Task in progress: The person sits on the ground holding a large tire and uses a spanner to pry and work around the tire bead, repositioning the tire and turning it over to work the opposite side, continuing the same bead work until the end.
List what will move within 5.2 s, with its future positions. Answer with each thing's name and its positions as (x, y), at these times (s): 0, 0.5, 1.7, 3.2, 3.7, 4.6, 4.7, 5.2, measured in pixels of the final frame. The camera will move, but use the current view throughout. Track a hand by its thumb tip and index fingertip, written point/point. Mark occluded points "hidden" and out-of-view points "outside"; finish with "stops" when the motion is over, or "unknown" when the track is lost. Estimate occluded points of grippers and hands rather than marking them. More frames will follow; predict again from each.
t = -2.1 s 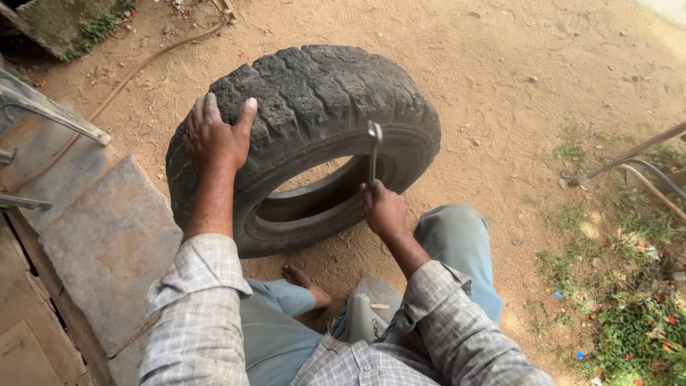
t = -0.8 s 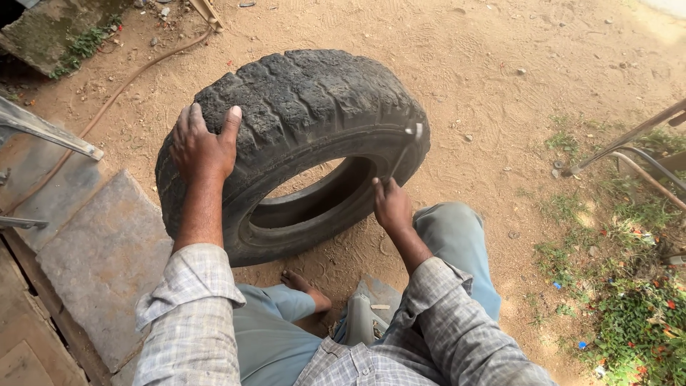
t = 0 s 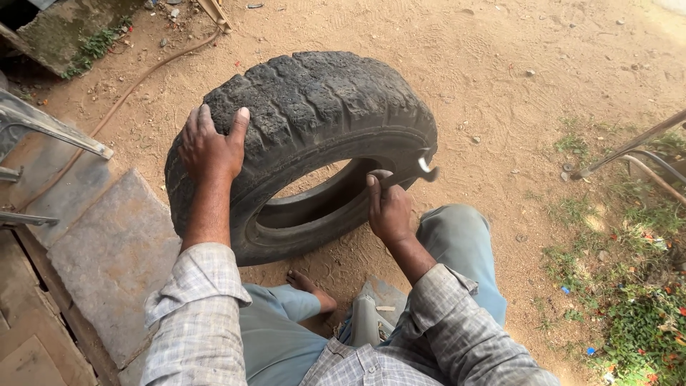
large worn black tire: (301, 150) (292, 158) (280, 163) (281, 163) (280, 165) (255, 170) (251, 172) (239, 179)
steel open-ended spanner: (405, 177) (336, 158) (272, 167) (377, 139) (350, 149) (308, 177) (298, 197) (304, 188)
left hand: (247, 115)/(201, 105) (245, 118)/(199, 108) (191, 118)/(194, 118) (204, 123)/(204, 137) (187, 138)/(186, 148) (221, 158)/(184, 142) (214, 161)/(177, 145) (204, 160)/(167, 150)
right hand: (371, 177)/(373, 176) (330, 193)/(341, 206) (296, 200)/(301, 202) (358, 184)/(357, 182) (352, 183)/(362, 186) (304, 201)/(308, 197) (303, 201)/(308, 203) (317, 204)/(332, 206)

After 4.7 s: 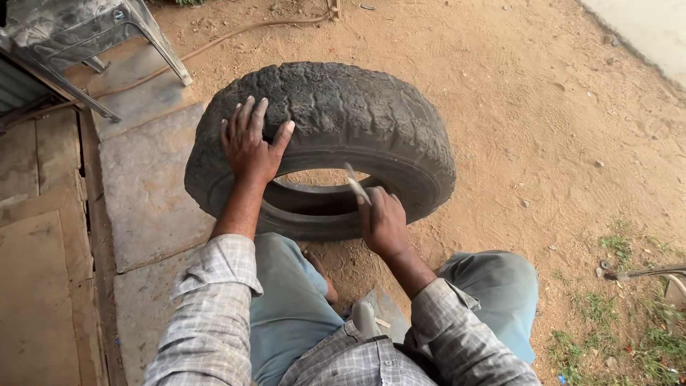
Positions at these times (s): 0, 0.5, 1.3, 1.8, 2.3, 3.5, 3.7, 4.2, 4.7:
steel open-ended spanner: (359, 189) (359, 181) (387, 196) (419, 238) (407, 190) (410, 213) (379, 246) hidden hidden
left hand: (294, 127)/(265, 100) (286, 123)/(257, 102) (288, 122)/(257, 101) (290, 122)/(261, 102) (290, 123)/(260, 103) (304, 214)/(286, 196) (353, 244)/(343, 224) (426, 315)/(426, 250) (437, 298)/(426, 248)
right hand: (362, 195)/(365, 198) (366, 201)/(378, 208) (384, 200)/(390, 209) (399, 196)/(397, 197) (399, 206)/(402, 219) (414, 229)/(418, 232) (395, 254)/(402, 255) (386, 307)/(386, 292) (399, 292)/(389, 277)

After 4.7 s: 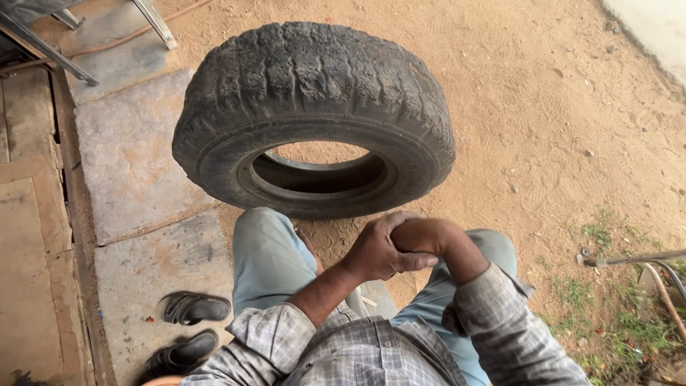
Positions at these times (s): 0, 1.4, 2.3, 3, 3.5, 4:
large worn black tire: (314, 121) (291, 128) (338, 170) (313, 144) (308, 141) (308, 130)
steel open-ended spanner: hidden (423, 142) (435, 209) (392, 159) (413, 136) (447, 100)
left hand: (431, 266)/(421, 220) (296, 164)/(329, 159) (307, 198)/(322, 197) (303, 198)/(319, 197) (297, 174)/(314, 169) (271, 129)/(299, 122)
right hand: (393, 265)/(383, 251) (418, 147)/(418, 138) (422, 220)/(418, 223) (382, 176)/(377, 175) (382, 135)/(379, 141) (427, 110)/(429, 114)

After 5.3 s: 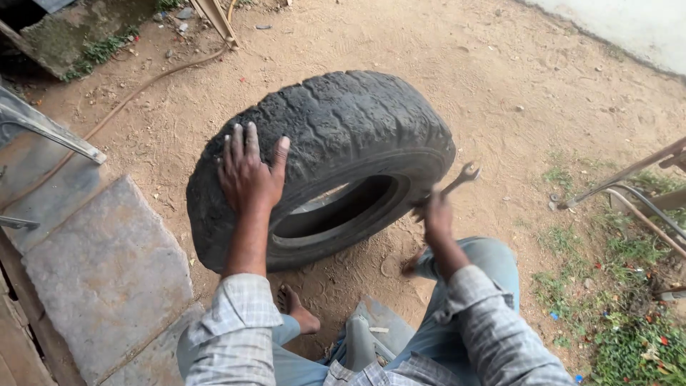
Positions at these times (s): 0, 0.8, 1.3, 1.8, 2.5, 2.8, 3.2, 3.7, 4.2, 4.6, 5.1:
large worn black tire: (320, 166) (310, 180) (304, 181) (305, 183) (312, 178) (314, 178) (310, 178) (305, 180) stops
steel open-ended spanner: (450, 187) (358, 290) (325, 236) (327, 265) (410, 238) (381, 260) (360, 273) (295, 233) (339, 280) (335, 241) (365, 239)
left hand: (288, 146)/(250, 126) (269, 141)/(227, 127) (264, 142)/(227, 128) (267, 141)/(230, 127) (268, 141)/(233, 128) (268, 139)/(233, 128) (266, 138)/(231, 126) (260, 136)/(227, 126) stops
right hand: (435, 187)/(423, 193) (337, 265)/(343, 264) (323, 229)/(330, 242) (318, 237)/(324, 241) (374, 211)/(365, 222) (342, 225)/(348, 237) (327, 232)/(335, 240) (310, 251)/(321, 255) (309, 254)/(314, 253) (316, 234)/(324, 238) (333, 228)/(340, 236)

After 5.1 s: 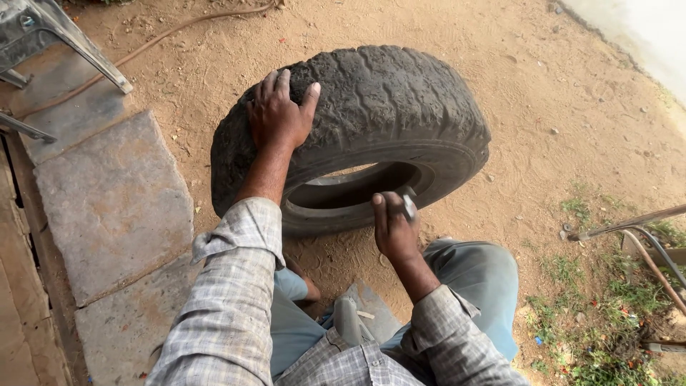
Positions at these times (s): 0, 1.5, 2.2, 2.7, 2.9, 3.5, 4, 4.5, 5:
steel open-ended spanner: (402, 207) (397, 165) (392, 172) (413, 221) (391, 179) (415, 217) (425, 181) (436, 207) (452, 193)
right hand: (373, 190)/(375, 200) (383, 171)/(383, 184) (390, 185)/(393, 194) (388, 185)/(386, 187) (380, 193)/(383, 203) (387, 183)/(388, 189) (387, 193)/(383, 211) (401, 185)/(389, 196) (399, 186)/(392, 204)

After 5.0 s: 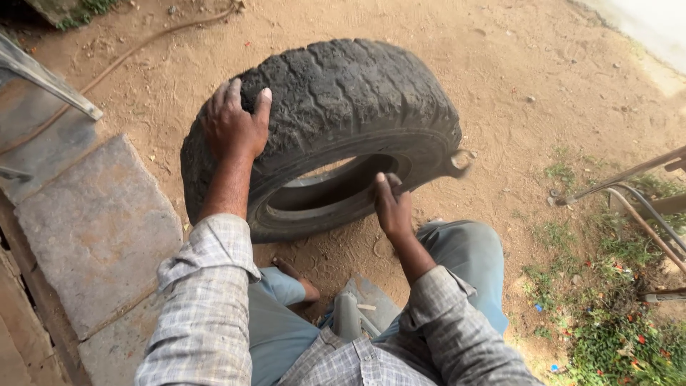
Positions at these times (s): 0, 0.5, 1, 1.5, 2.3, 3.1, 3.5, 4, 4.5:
large worn black tire: (320, 138) (317, 139) (320, 137) (314, 146) (295, 152) (287, 152) (282, 156) (288, 155) (291, 157)
steel open-ended spanner: (429, 177) (387, 160) (397, 193) (359, 170) (331, 179) (360, 226) (382, 216) (374, 184) (389, 207)
left hand: (266, 95)/(233, 82) (266, 96)/(233, 82) (267, 95)/(233, 80) (255, 92)/(222, 86) (221, 110)/(191, 96) (208, 123)/(180, 109) (207, 121)/(178, 108) (213, 114)/(182, 101) (217, 104)/(182, 101)
right hand: (376, 177)/(371, 196) (367, 178)/(365, 198) (358, 180)/(354, 197) (349, 186)/(356, 200) (335, 190)/(341, 194) (332, 195)/(340, 205) (344, 191)/(350, 206) (357, 192)/(363, 207) (362, 189)/(363, 203)

